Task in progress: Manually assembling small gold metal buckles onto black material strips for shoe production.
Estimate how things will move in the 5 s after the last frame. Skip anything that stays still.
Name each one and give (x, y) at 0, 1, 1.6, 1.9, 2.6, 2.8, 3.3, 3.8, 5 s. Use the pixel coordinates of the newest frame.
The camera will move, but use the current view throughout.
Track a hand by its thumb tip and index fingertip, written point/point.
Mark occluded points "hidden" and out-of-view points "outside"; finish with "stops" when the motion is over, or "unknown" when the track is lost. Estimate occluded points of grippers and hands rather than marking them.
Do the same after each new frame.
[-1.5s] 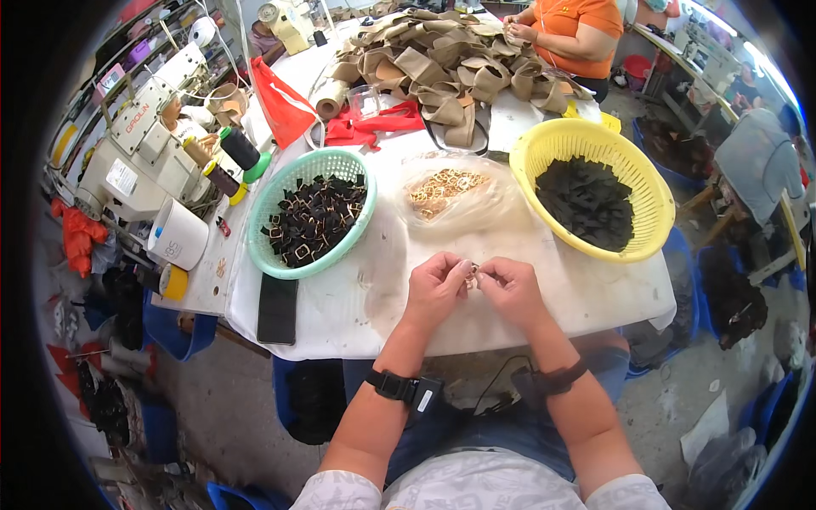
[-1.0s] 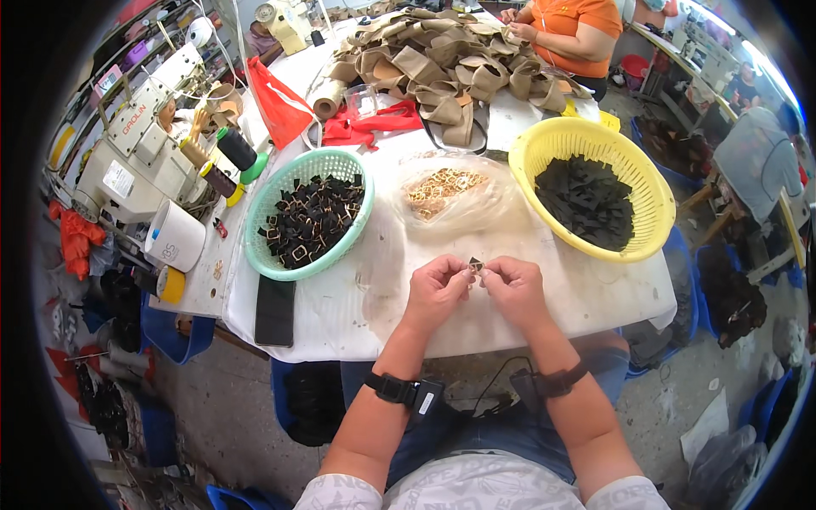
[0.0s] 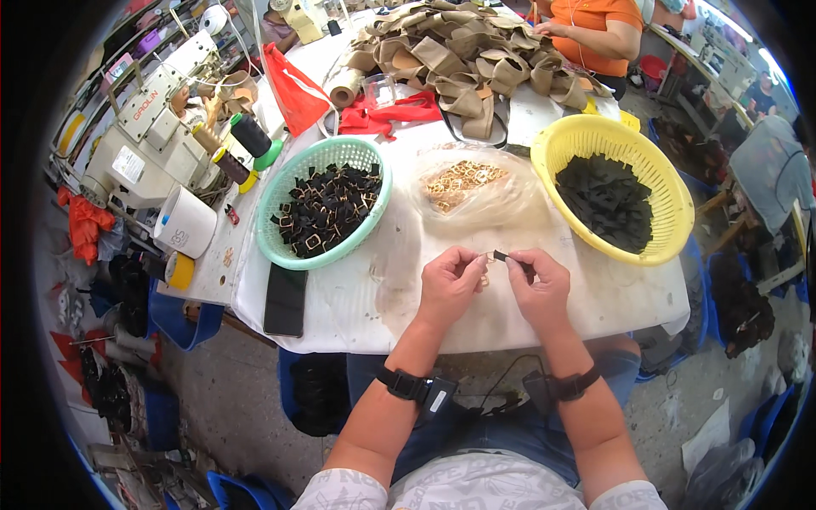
right hand: (512, 262)/(512, 258) (508, 262)/(502, 253) (493, 275)/(493, 257) stops

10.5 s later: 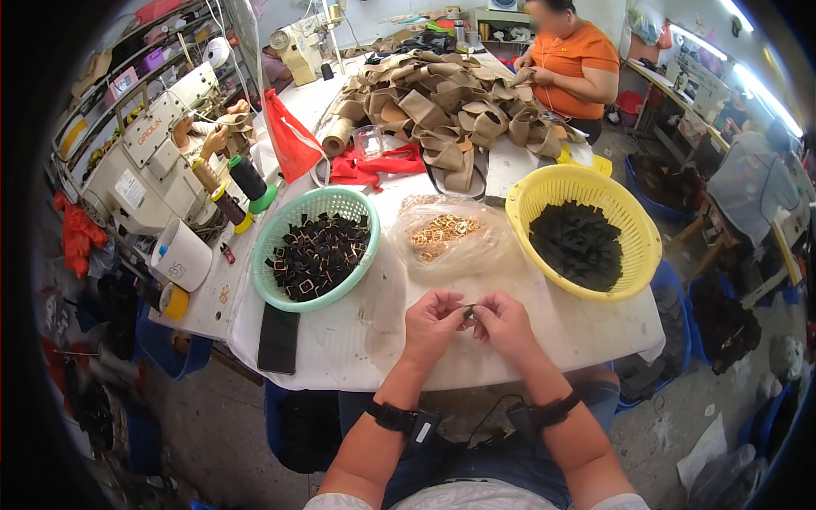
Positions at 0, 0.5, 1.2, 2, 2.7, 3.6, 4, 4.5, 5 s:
left hand: (462, 308)/(459, 297) (463, 305)/(464, 293) (464, 313)/(462, 313) (469, 311)/(473, 301) (467, 313)/(471, 306) (470, 312)/(472, 309) (473, 315)/(475, 312) (472, 319)/(472, 319) (470, 322)/(469, 324)
right hand: (477, 308)/(476, 309) (483, 304)/(481, 308) (480, 312)/(481, 312) (486, 306)/(484, 309) (481, 309)/(483, 310) (482, 309)/(482, 310) (484, 311)/(484, 310) (469, 322)/(471, 307) (469, 323)/(471, 316)

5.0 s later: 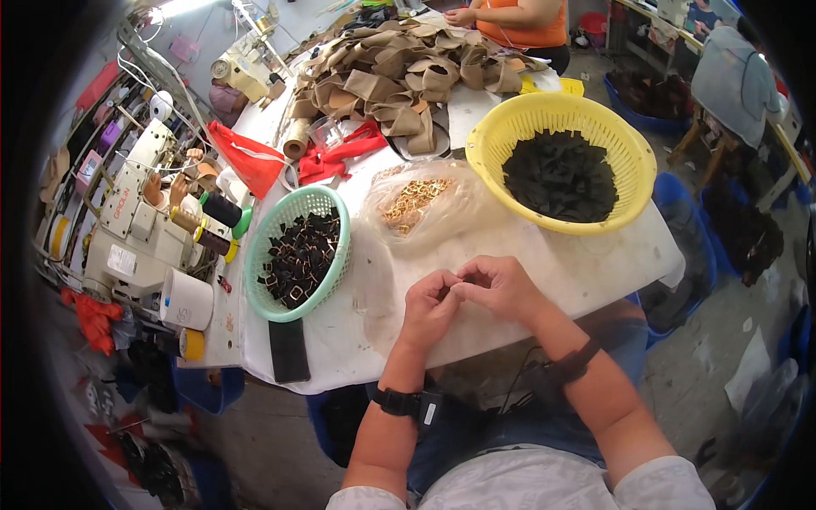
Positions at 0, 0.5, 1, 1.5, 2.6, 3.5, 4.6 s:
left hand: (462, 287)/(462, 289) (464, 287)/(465, 289) (461, 283)/(461, 287) (467, 282)/(468, 286) (387, 251)/(389, 247) (411, 236)/(417, 228) (410, 210)/(415, 204)
right hand: (458, 289)/(460, 280) (465, 281)/(469, 275) (470, 268)/(471, 278) (475, 263)/(477, 271) (475, 254)/(481, 272) (470, 255)/(479, 273) (459, 263)/(469, 277)

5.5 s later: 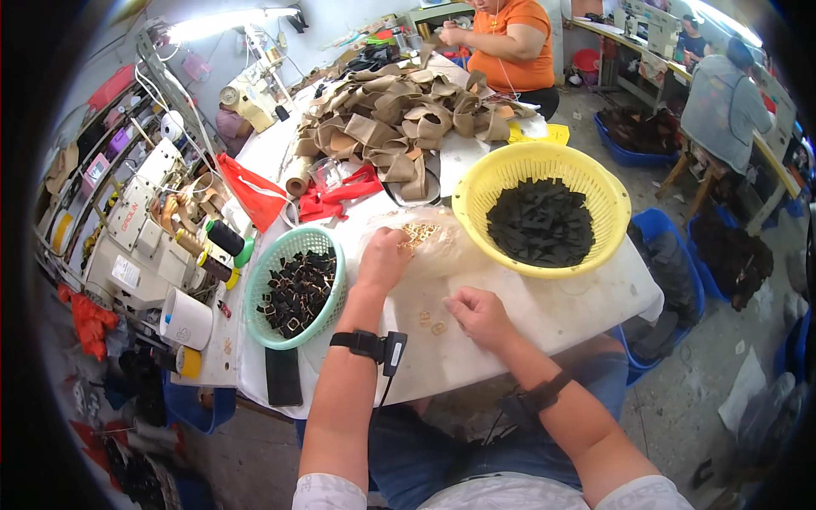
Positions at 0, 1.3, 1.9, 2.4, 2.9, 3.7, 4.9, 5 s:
handful of gold buckles: (407, 238) (427, 320) stops
black material strip: hidden hidden hidden hidden (464, 307) (466, 303) (434, 296) (432, 298)
left hand: (408, 248)/(408, 240) (417, 307)/(416, 298) (434, 319)/(431, 306) (418, 305)/(417, 300) (404, 299)/(399, 297) (425, 318)/(425, 312) (422, 312)/(423, 303) (420, 311)/(419, 306)
right hand: (446, 301)/(456, 315) (458, 302)/(460, 305) (570, 225)/(562, 212) (571, 207)/(572, 202) (476, 308)/(482, 308) (469, 308)/(472, 307) (433, 321)/(431, 312) (432, 322)/(431, 312)

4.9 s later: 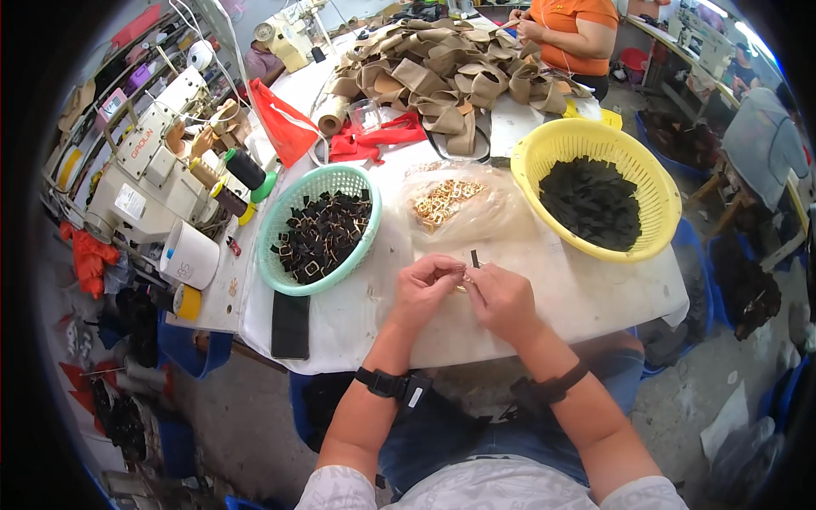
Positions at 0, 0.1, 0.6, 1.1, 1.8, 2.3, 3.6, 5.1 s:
black material strip: (476, 259) (474, 261) (479, 258) (476, 261) (475, 264) (475, 264) (481, 273) (479, 284)
left hand: (459, 274)/(461, 265) (456, 273)/(456, 267) (454, 269)/(458, 275) (459, 276)/(461, 283) stops
right hand: (470, 285)/(471, 276) (469, 287)/(471, 276) (474, 281)/(475, 272) (476, 281)/(472, 274) (474, 280)/(474, 281) (474, 281)/(474, 281) (485, 278)/(487, 274) (469, 291)/(473, 276)

